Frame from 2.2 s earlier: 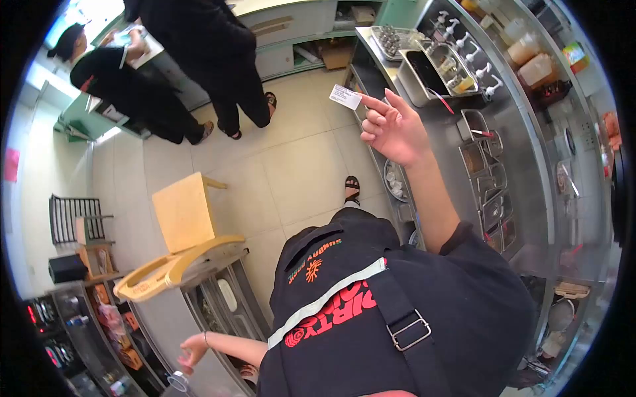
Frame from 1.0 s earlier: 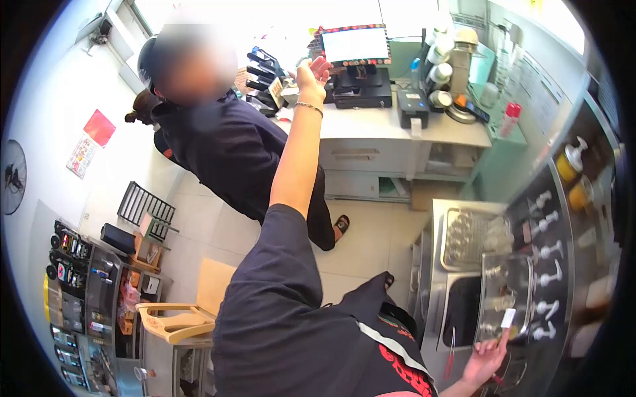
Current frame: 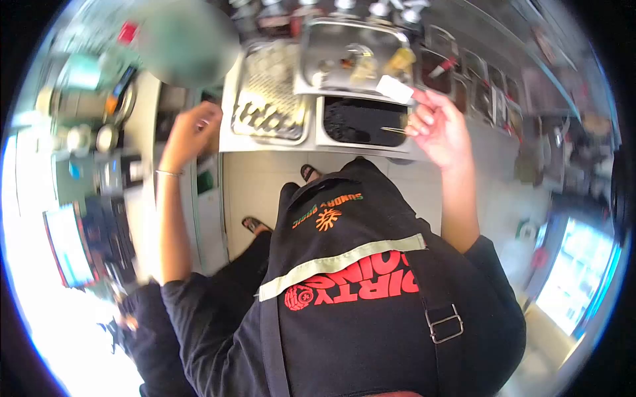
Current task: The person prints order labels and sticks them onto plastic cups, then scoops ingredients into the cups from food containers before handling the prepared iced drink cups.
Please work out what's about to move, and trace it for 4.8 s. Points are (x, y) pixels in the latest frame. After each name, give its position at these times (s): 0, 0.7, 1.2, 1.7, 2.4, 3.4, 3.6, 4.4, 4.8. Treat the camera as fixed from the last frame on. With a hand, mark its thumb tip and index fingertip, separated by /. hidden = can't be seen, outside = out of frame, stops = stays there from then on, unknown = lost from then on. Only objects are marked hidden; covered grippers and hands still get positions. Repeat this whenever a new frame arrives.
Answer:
white printed order label: (395, 89) (461, 78) (326, 73) (141, 84) (45, 129) (97, 201) (89, 202) (112, 137) (122, 153)
small clear plastic cup: hidden hidden hidden hidden (64, 152) (116, 214) (97, 205) (183, 170) (123, 162)
left hand: (216, 118)/(215, 116) (305, 69)/(309, 67) (201, 153)/(199, 153) (96, 175)/(87, 173) (87, 160)/(75, 160) (118, 219)/(123, 208) (100, 215)/(101, 196) (181, 182)/(193, 172) (120, 177)/(131, 147)
right hand: (433, 93)/(411, 92) (461, 106)/(456, 85) (351, 83)/(337, 59) (76, 153)/(64, 111) (65, 154)/(50, 126) (101, 199)/(95, 193) (90, 199)/(86, 193) (113, 133)/(110, 130) (122, 153)/(122, 143)

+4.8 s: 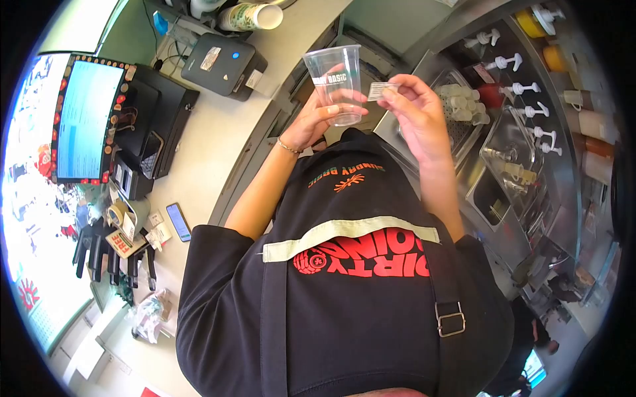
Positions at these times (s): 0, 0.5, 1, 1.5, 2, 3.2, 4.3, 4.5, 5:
white printed order label: (382, 90) (388, 84) (393, 86) (426, 104) (497, 180) (551, 260) (549, 234) hidden hidden
small clear plastic cup: (336, 84) (357, 80) (363, 79) (417, 100) (500, 169) (553, 255) (552, 225) (551, 218) (550, 205)
left hand: (340, 107)/(346, 72) (358, 110)/(363, 58) (367, 116)/(371, 58) (402, 119)/(432, 97) (490, 201)/(500, 170) (550, 269)/(553, 244) (549, 236)/(552, 221) (547, 226)/(553, 213) (547, 210)/(554, 198)
right hand: (392, 94)/(393, 80) (396, 88)/(399, 76) (388, 90)/(396, 75) (449, 103)/(455, 88) (531, 221)/(528, 217) (543, 221)/(544, 214) (548, 212)/(546, 210) (549, 212)/(545, 211) (554, 215)/(550, 214)

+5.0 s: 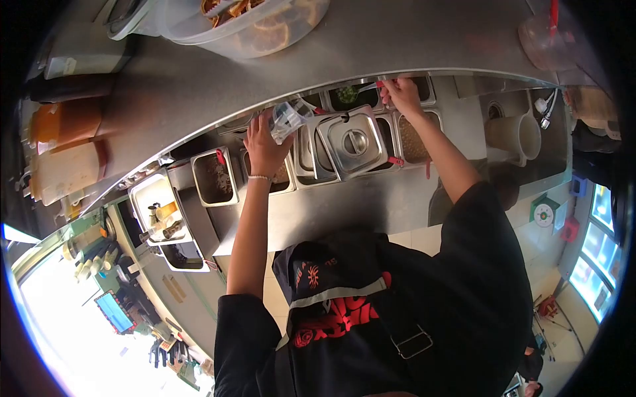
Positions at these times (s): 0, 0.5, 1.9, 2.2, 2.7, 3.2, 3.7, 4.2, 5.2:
small clear plastic cup: (288, 118) (326, 97) (289, 105) (285, 106) (298, 104) (321, 97) (236, 331) outside outside
red-handled metal scoop: (370, 86) (369, 86) (367, 85) (366, 93) (382, 82) (371, 88) hidden hidden hidden
left hand: (293, 134)/(271, 108) (343, 102)/(326, 83) (301, 108)/(280, 96) (298, 111)/(277, 101) (299, 114)/(282, 99) (338, 106)/(316, 87) (266, 291)/(231, 279) (363, 395)/outside (384, 385)/(390, 388)
right hand: (383, 77)/(382, 84) (385, 97)/(381, 85) (372, 87)/(369, 87) (377, 85)/(373, 88) (395, 76)/(389, 81) (395, 106)/(384, 94) (362, 99)/(364, 88) (278, 249)/(266, 235) (272, 311)/(268, 306)

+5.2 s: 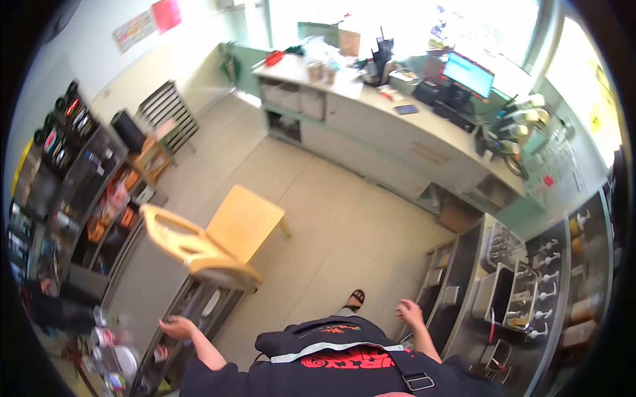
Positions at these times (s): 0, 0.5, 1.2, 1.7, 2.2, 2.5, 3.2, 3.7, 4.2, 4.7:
left hand: (168, 316)/(158, 318) (371, 243)/(370, 249) (463, 74)/(468, 82) (440, 28)/(442, 24) (434, 32)/(422, 27) (471, 62)/(467, 61) (463, 144)/(463, 138) (491, 151)/(488, 154) (487, 153)/(484, 152) (487, 154)/(486, 152)
right hand: (397, 307)/(399, 300) (418, 269)/(411, 277) (506, 89)/(506, 87) (498, 45)/(500, 40) (458, 45)/(458, 39) (485, 55)/(487, 55) (494, 157)/(496, 159) (492, 155)/(491, 158) stops

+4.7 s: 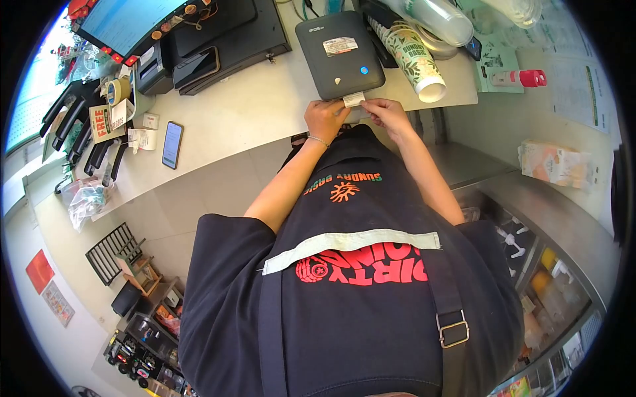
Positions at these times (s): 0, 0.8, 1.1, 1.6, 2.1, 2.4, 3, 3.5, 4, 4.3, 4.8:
white printed order label: (354, 99) hidden hidden (563, 302) (324, 40) (233, 66) (237, 60) (216, 99) (207, 120) hidden hidden
tall clear plastic cup: hidden outside outside (604, 126) (220, 88) (188, 102) (188, 102) (197, 75) (192, 122) (193, 127) (172, 150)
left hand: (348, 106)/(344, 103) (413, 34)/outside outside outside (115, 146)/(209, 0) (107, 154)/(165, 34) (113, 156)/(164, 37) (149, 161)/(171, 45) (142, 147)/(179, 82) (167, 127)/(194, 113) (169, 159)/(164, 125)

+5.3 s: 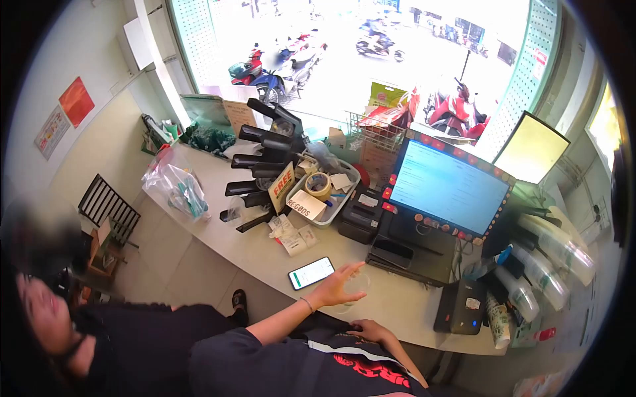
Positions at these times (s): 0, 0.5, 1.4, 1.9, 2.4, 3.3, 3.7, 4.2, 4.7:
tall clear plastic cup: (350, 288) (348, 282) (356, 275) (358, 274) (358, 275) (339, 248) (310, 267) (293, 269) (349, 337)
left hand: (364, 293)/(364, 265) (357, 291)/(358, 271) (369, 276)/(367, 269) (368, 275)/(367, 269) (368, 277)/(370, 264) (326, 270)/(322, 250) (316, 298)/(311, 272) (303, 304)/(297, 285) (352, 349)/(335, 326)
right hand: (348, 333)/(350, 325) (390, 302)/(394, 294) (400, 308)/(405, 297) (402, 308)/(406, 298) (402, 307)/(404, 297) (360, 242)/(359, 242) (236, 217)/(239, 175) (303, 216)/(311, 161) (343, 306)/(342, 304)

